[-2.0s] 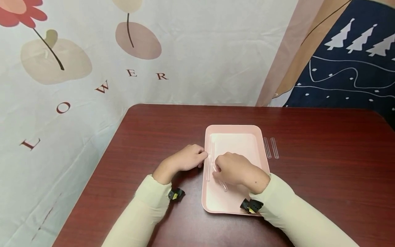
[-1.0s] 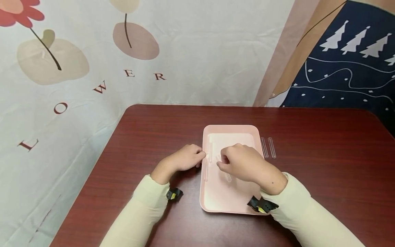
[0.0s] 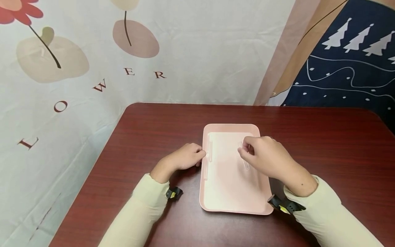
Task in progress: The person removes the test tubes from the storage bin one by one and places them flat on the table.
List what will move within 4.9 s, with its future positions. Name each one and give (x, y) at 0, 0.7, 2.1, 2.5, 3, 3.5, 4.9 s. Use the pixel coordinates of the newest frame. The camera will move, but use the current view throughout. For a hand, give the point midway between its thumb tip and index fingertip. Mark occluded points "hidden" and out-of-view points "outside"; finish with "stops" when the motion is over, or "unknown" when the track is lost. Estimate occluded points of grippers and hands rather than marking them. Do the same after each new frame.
clear test tube: (245, 155) (263, 150) (279, 145) stops
right hand: (238, 152) (257, 147) (273, 141) (275, 142) (275, 142) (274, 144) (274, 146)

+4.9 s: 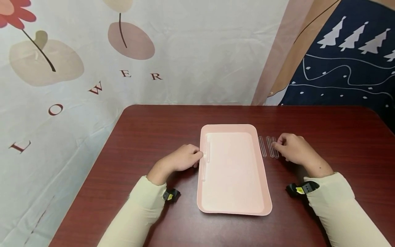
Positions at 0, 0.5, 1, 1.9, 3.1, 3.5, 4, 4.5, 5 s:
right hand: (272, 146) (270, 144) (266, 143) (258, 145) (224, 147) (214, 147) (207, 151) (207, 155) (207, 156)

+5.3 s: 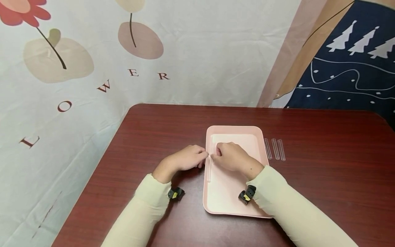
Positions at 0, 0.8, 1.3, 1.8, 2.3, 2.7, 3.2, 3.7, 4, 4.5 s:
clear test tube: (214, 152) (214, 152) (215, 152) (216, 151) (216, 151) (217, 151) (217, 149) (219, 145) (221, 143) (223, 141)
right hand: (211, 157) (212, 157) (214, 159) (216, 159) (216, 158) (216, 157) (216, 155) (218, 152) (220, 151) (222, 148)

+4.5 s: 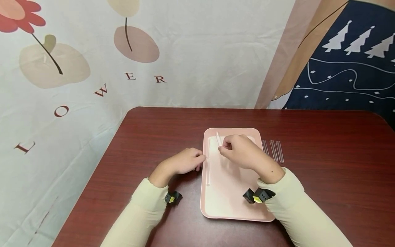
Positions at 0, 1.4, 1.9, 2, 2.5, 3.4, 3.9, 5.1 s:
clear test tube: (220, 143) (230, 135) (235, 132) (235, 130) (244, 128) (268, 135) (272, 140) (284, 147)
right hand: (219, 151) (228, 143) (231, 140) (231, 140) (239, 137) (263, 143) (267, 147) (281, 154)

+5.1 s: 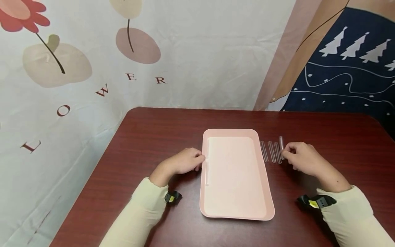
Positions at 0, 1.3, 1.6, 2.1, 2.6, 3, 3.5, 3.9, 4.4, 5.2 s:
right hand: (279, 155) (280, 158) (280, 158) (280, 158) (280, 158) (281, 157) (277, 154) (269, 150) (254, 146) (229, 146)

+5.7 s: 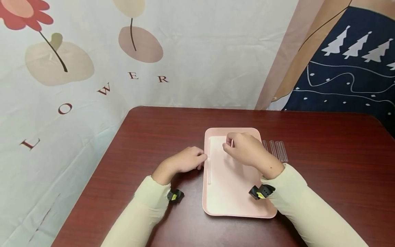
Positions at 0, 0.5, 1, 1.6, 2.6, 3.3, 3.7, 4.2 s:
right hand: (222, 147) (214, 146) (209, 152) (206, 153) (207, 155) (208, 156) stops

